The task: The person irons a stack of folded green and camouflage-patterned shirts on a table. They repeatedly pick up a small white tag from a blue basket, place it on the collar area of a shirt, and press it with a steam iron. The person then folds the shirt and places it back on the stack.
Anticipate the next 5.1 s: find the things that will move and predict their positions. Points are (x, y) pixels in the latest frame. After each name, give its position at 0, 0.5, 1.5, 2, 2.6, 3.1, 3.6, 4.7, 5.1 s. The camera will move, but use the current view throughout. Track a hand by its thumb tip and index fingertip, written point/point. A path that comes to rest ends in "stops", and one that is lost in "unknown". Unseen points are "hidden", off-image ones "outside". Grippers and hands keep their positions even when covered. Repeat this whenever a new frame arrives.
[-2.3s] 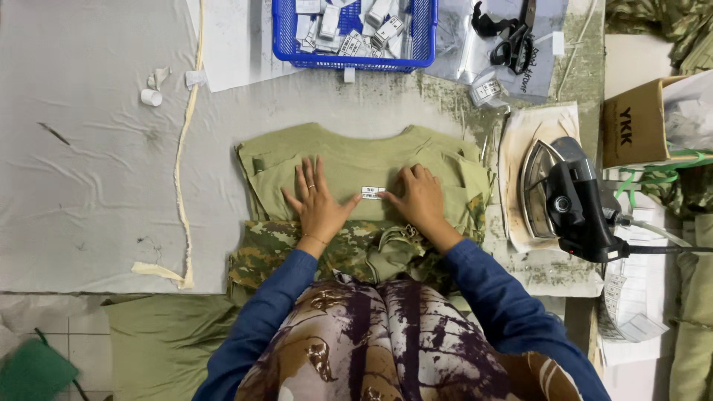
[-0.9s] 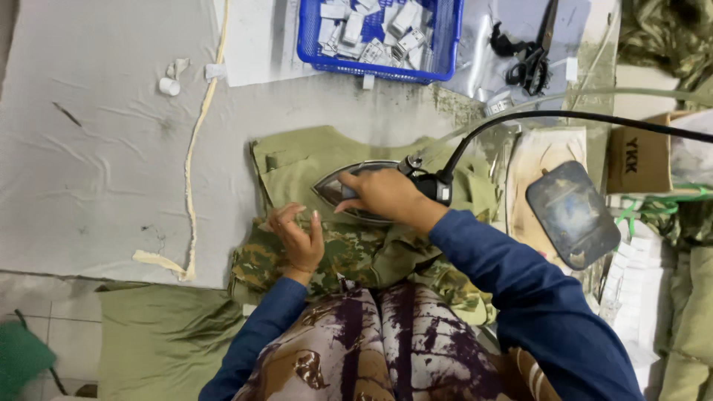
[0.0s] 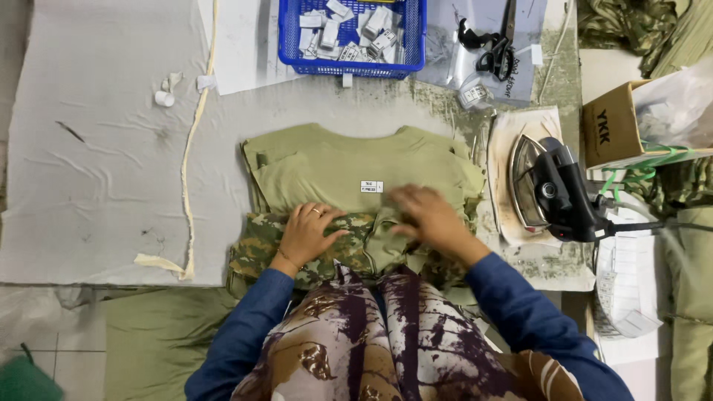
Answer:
green and camouflage shirt: (362, 247) (366, 253) (367, 248) (372, 233) (375, 209) (365, 209) stops
small white tag: hidden hidden hidden hidden hidden hidden (393, 188) (374, 205) (374, 206)
left hand: (346, 232)/(341, 215) (351, 238)/(343, 215) (322, 228)/(312, 221) (309, 198)/(301, 196) (316, 177)/(311, 157) (334, 200)/(326, 170) (345, 201)/(336, 183) (364, 209)/(324, 173) (348, 197)/(317, 172)
right hand: (384, 231)/(385, 191) (433, 280)/(436, 267) (428, 210)/(437, 198) (448, 182)/(445, 174) (436, 164)/(447, 147) (476, 91)/(489, 84) (399, 182)/(395, 177) (386, 204)/(406, 199) (520, 149)/(556, 143)

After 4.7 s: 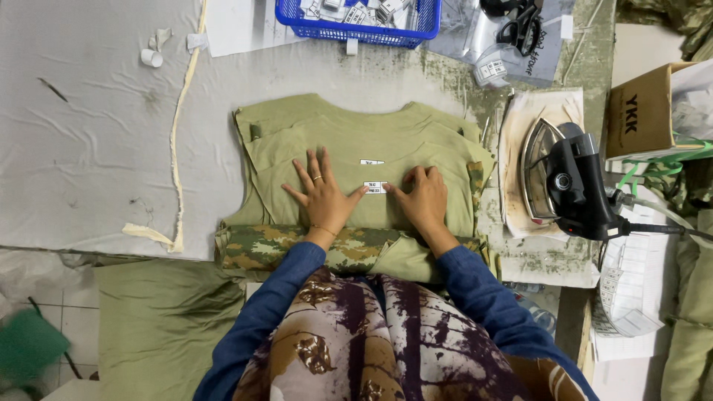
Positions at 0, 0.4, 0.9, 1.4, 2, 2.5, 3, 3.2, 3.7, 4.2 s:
black steam iron: (569, 183) (576, 187) (444, 175) (531, 176) (568, 191) stops
green and camouflage shirt: hidden hidden hidden hidden (358, 248) (362, 224) (360, 216) (359, 207) (366, 172) (358, 174)
left hand: (364, 191)/(324, 151) (347, 178)/(316, 149) (340, 227)/(334, 218) (378, 275)/(381, 244) (332, 271)/(348, 240) (345, 214)/(345, 206) (351, 227)/(350, 218) (290, 211)/(297, 200) (280, 112)/(280, 101) (346, 168)/(353, 139)
right hand: (388, 188)/(409, 183) (538, 137)/(579, 132) (408, 191)/(421, 159) (510, 144)/(534, 140) (411, 254)/(411, 250) (401, 267)/(405, 262) (404, 213)/(408, 207) (398, 235)/(409, 215) (458, 117)/(464, 113) (468, 85)/(476, 80)

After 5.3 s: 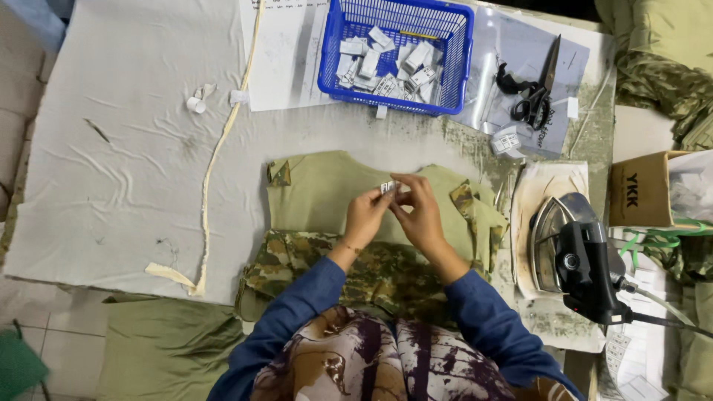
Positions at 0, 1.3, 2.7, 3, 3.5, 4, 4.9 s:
black steam iron: (577, 261) (577, 261) (577, 261) (574, 251) (381, 206) (577, 247) (589, 261)
small white tag: (389, 188) (359, 190) (379, 199) stops
small white tag: hidden (533, 147) (516, 145) (516, 145) hidden hidden hidden
left hand: (395, 192)/(396, 193) (359, 190)/(353, 188) (352, 196)/(329, 171) (324, 185)/(309, 163) (297, 181)/(294, 164) (381, 292)/(379, 276) (388, 274)/(387, 267)
right hand: (390, 202)/(393, 174) (531, 145)/(534, 139) (481, 199)/(507, 190) (575, 209)/(595, 222) (339, 205)/(347, 182) (577, 203)/(603, 211) (389, 299)/(406, 270)

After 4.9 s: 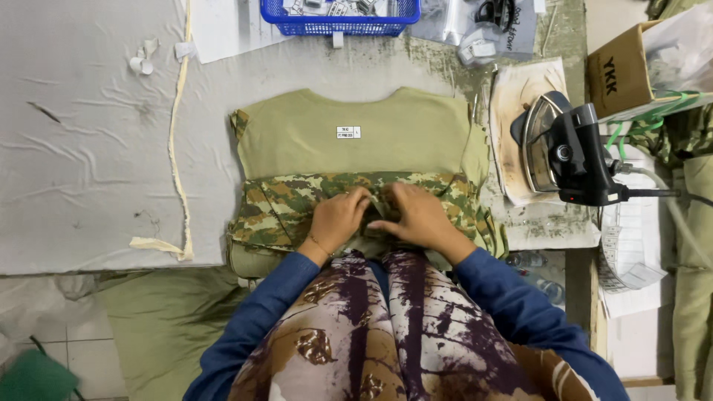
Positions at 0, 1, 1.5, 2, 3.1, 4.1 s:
black steam iron: (568, 154) (568, 154) (568, 154) (568, 154) (568, 154) (446, 124)
green and camouflage shirt: (370, 209) (354, 152) stops
small white tag: hidden hidden (473, 41) (354, 135) (349, 129) (349, 129)
left hand: (367, 203)/(366, 197) (272, 100)/(259, 90) (322, 123)/(305, 96) (329, 124)/(306, 98) (323, 128)/(298, 105) (328, 181)/(314, 146)
right hand: (372, 226)/(384, 195) (425, 91)/(432, 91) (466, 49)/(482, 36) (365, 133)/(363, 124) (459, 107)/(494, 96) (416, 107)/(439, 89)

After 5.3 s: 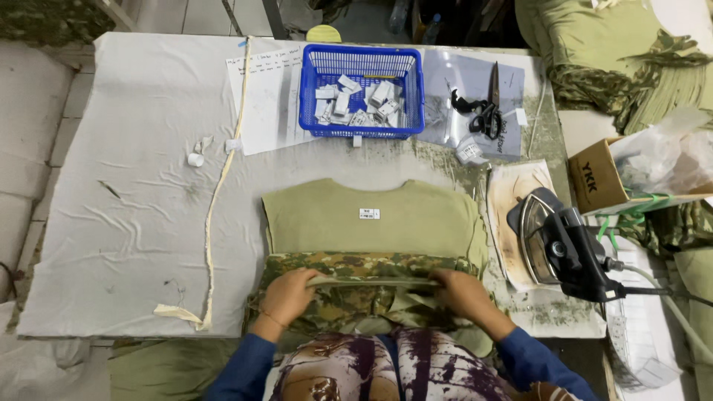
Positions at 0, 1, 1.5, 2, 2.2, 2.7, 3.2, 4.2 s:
green and camouflage shirt: (373, 281) (371, 234) (370, 234) stops
left hand: (314, 290)/(319, 276) (338, 214)/(324, 194) (360, 226)/(353, 204) (435, 317)/(435, 317) (415, 301)/(412, 294) (352, 216)/(342, 202) (358, 223)/(334, 197) (359, 217)/(338, 194)
right hand: (437, 293)/(431, 281) (429, 194)/(443, 176) (470, 158)/(480, 151) (400, 189)/(398, 185) (381, 225)/(374, 205) (389, 216)/(388, 209) (420, 191)/(426, 182) (381, 217)/(399, 210)

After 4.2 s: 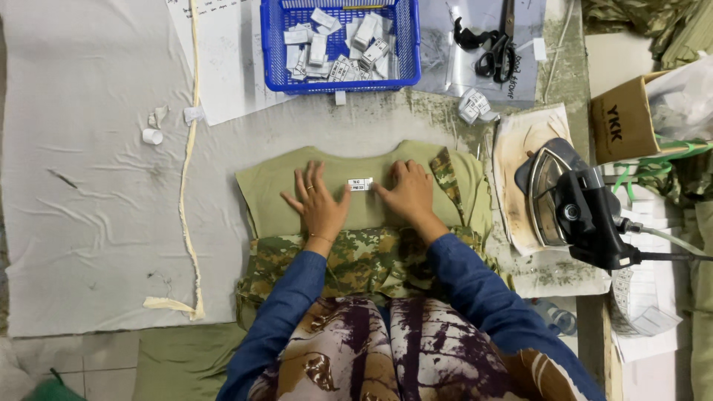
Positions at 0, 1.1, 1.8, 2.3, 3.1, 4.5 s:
black steam iron: (579, 212) (447, 189) (583, 213) stops
green and camouflage shirt: hidden hidden (384, 258) (362, 206) stops
small white tag: hidden hidden hidden hidden (481, 102) (361, 183)
left hand: (348, 189)/(321, 164) (342, 245)/(334, 235) (387, 277)/(373, 260) (286, 161)/(282, 162) (347, 197)/(337, 162) (349, 191)/(315, 156)
right hand: (373, 187)/(392, 177) (415, 180)/(433, 158) (412, 259)/(405, 249) (427, 154)/(438, 158) (480, 109)/(485, 103) (370, 184)/(387, 176)

